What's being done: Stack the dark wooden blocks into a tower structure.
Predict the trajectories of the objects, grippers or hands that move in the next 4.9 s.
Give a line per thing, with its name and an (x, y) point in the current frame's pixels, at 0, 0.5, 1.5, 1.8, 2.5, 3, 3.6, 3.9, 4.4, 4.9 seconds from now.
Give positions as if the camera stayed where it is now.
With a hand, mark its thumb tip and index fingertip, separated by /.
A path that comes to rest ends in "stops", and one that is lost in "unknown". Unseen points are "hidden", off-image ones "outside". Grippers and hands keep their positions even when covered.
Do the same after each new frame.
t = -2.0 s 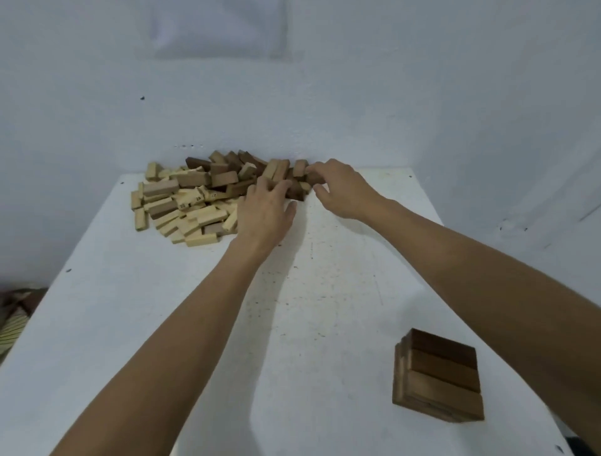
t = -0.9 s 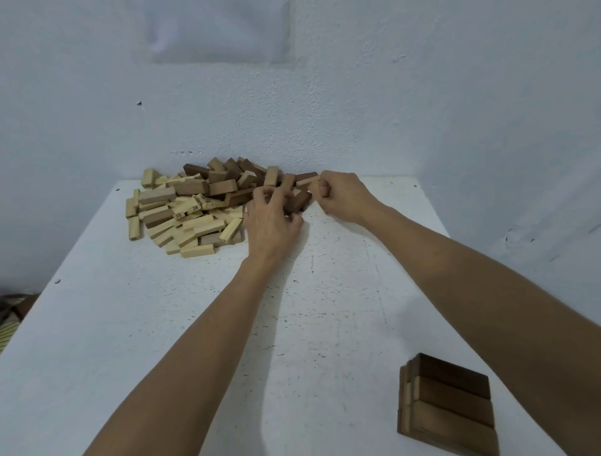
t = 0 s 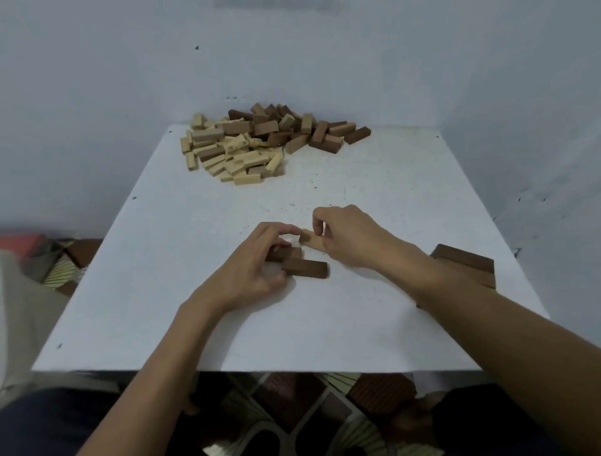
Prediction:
light brown wooden block: (315, 241) (302, 244) (293, 255) (289, 276) (290, 280) (293, 287) (401, 266) (462, 263) (458, 265) (456, 266)
medium brown wooden block: (285, 254) (291, 256) (304, 267) (304, 278) (305, 280) (308, 287) (424, 271) (484, 269) (479, 270) (478, 272)
dark brown wooden block: (305, 269) (302, 271) (318, 274) (321, 279) (320, 280) (324, 286) (449, 273) (507, 274) (501, 275) (500, 277)
left hand: (284, 274)/(300, 235) (288, 278)/(290, 236) (295, 284)/(304, 232) (294, 300)/(300, 244) (298, 304)/(301, 240) (304, 311)/(310, 246) (417, 306)/(423, 214) (468, 295)/(487, 218) (467, 294)/(482, 220) (454, 242)/(446, 218)
right hand: (323, 233)/(318, 235) (313, 247)/(302, 231) (308, 288)/(303, 250) (310, 301)/(304, 262) (308, 305)/(305, 254) (310, 310)/(306, 256) (425, 306)/(424, 219) (484, 303)/(485, 224) (478, 302)/(482, 227) (542, 266)/(525, 237)

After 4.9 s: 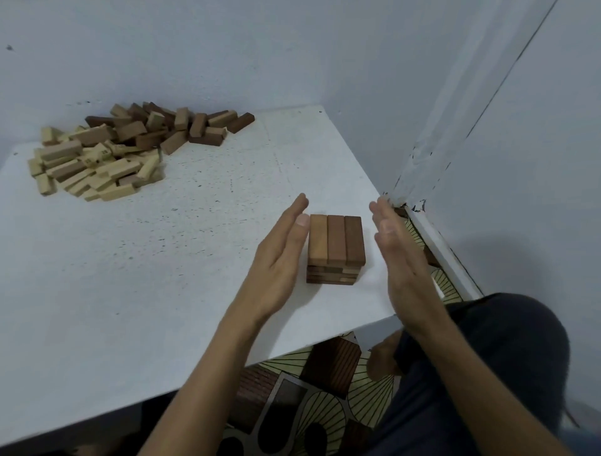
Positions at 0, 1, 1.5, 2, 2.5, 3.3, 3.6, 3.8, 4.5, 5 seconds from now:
left hand: (305, 216)/(306, 193) (308, 233)/(308, 208) (331, 277)/(318, 174) (331, 272)/(331, 174) (327, 265)/(329, 177) (328, 265)/(331, 178) (328, 266)/(331, 177) (328, 266)/(333, 178) (289, 218)/(295, 201) (298, 227)/(336, 222)
right hand: (378, 221)/(375, 196) (365, 241)/(363, 213) (357, 285)/(352, 185) (343, 274)/(334, 188) (339, 269)/(334, 193) (339, 270)/(333, 193) (339, 270)/(333, 193) (338, 271)/(333, 194) (378, 232)/(368, 206) (379, 233)/(357, 215)

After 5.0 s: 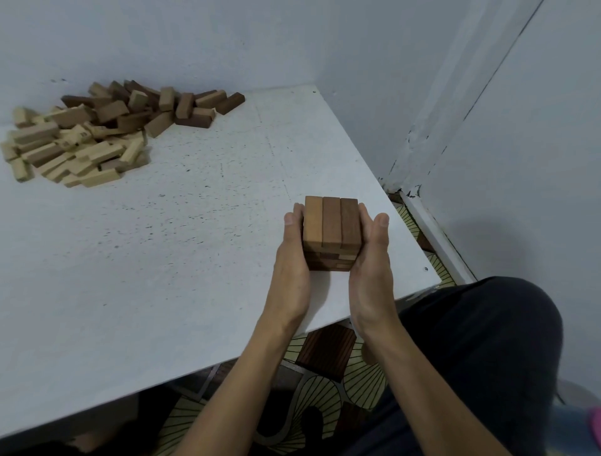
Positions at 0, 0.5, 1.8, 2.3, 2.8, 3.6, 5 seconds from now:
dark reddish-brown wooden block: (230, 102) (230, 102) (230, 102) (230, 102) (228, 107) (204, 183) (167, 255)
tan wooden block: (204, 112) (204, 112) (204, 112) (204, 112) (208, 117) (186, 197) (161, 271)
dark brown wooden block: (194, 120) (194, 120) (194, 120) (194, 120) (201, 123) (185, 209) (169, 285)
left hand: (292, 211)/(332, 207) (299, 211)/(322, 201) (255, 179)/(260, 164) (188, 125)/(195, 106) (190, 124)/(199, 112) (187, 212)/(187, 191) (159, 297)/(120, 244)
right hand: (377, 217)/(353, 200) (373, 217)/(350, 201) (379, 133)/(352, 144) (234, 101)/(224, 94) (245, 109)/(222, 106) (213, 176)/(197, 181) (179, 291)/(203, 223)

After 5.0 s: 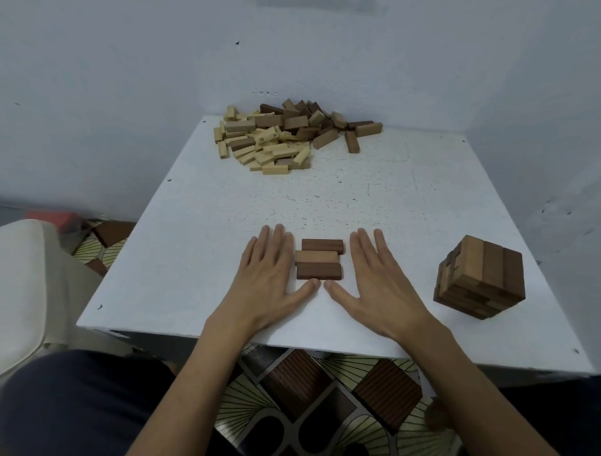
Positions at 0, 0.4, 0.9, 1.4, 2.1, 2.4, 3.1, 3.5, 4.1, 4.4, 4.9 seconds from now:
dark reddish-brown wooden block: (323, 245) (319, 244) (319, 245) (319, 244) (320, 245) (338, 228) (510, 238) (517, 244) stops
tan wooden block: (316, 257) (319, 256) (319, 257) (319, 256) (321, 257) (338, 243) (506, 252) (511, 258) stops
dark brown wooden block: (319, 271) (319, 269) (319, 270) (320, 270) (321, 271) (337, 259) (502, 270) stops
left hand: (316, 277)/(289, 225) (320, 276)/(293, 227) (318, 276)/(292, 228) (311, 286)/(298, 220) (307, 277)/(301, 215) (320, 267)/(318, 192) (476, 272)/(489, 194) (483, 276)/(494, 201) (483, 284)/(491, 202) (480, 285)/(489, 202) (503, 232)/(486, 196)
right hand: (327, 278)/(356, 229) (329, 278)/(347, 234) (330, 278)/(347, 235) (330, 281)/(342, 222) (333, 277)/(335, 224) (350, 269)/(356, 202) (511, 284)/(540, 208) (517, 289)/(545, 216) (514, 294)/(539, 217) (514, 290)/(543, 218) (569, 258)/(569, 222)

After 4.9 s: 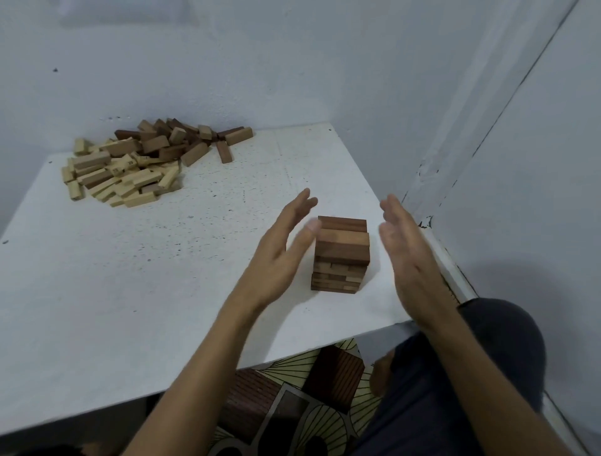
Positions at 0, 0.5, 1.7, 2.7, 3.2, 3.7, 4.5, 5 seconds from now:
left hand: (320, 219)/(314, 186) (316, 234)/(318, 208) (341, 272)/(311, 181) (338, 267)/(324, 183) (338, 266)/(326, 184) (336, 267)/(327, 187) (339, 256)/(303, 206) (332, 255)/(304, 206)
right hand: (379, 226)/(386, 192) (372, 244)/(373, 216) (354, 280)/(370, 199) (343, 270)/(363, 195) (344, 271)/(360, 197) (343, 270)/(356, 200) (348, 260)/(386, 213) (350, 265)/(382, 219)

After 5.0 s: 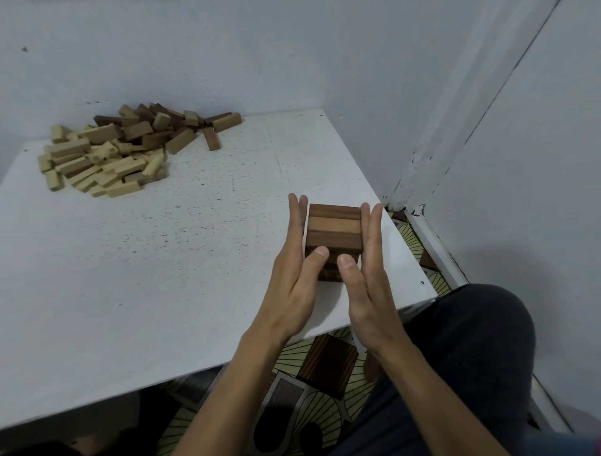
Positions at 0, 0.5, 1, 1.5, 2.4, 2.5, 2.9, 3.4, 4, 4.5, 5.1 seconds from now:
left hand: (323, 243)/(294, 193) (328, 246)/(301, 196) (324, 262)/(297, 164) (330, 257)/(313, 167) (330, 254)/(315, 171) (331, 254)/(315, 170) (330, 254)/(313, 171) (330, 255)/(314, 172) (282, 221)/(294, 206) (295, 220)/(321, 214) (295, 221)/(320, 217)
right hand: (342, 253)/(374, 205) (341, 258)/(370, 209) (346, 271)/(372, 173) (338, 257)/(360, 176) (338, 258)/(355, 180) (338, 258)/(355, 181) (338, 258)/(353, 182) (336, 260)/(351, 184) (389, 235)/(377, 211) (373, 232)/(351, 213) (369, 230)/(350, 214)

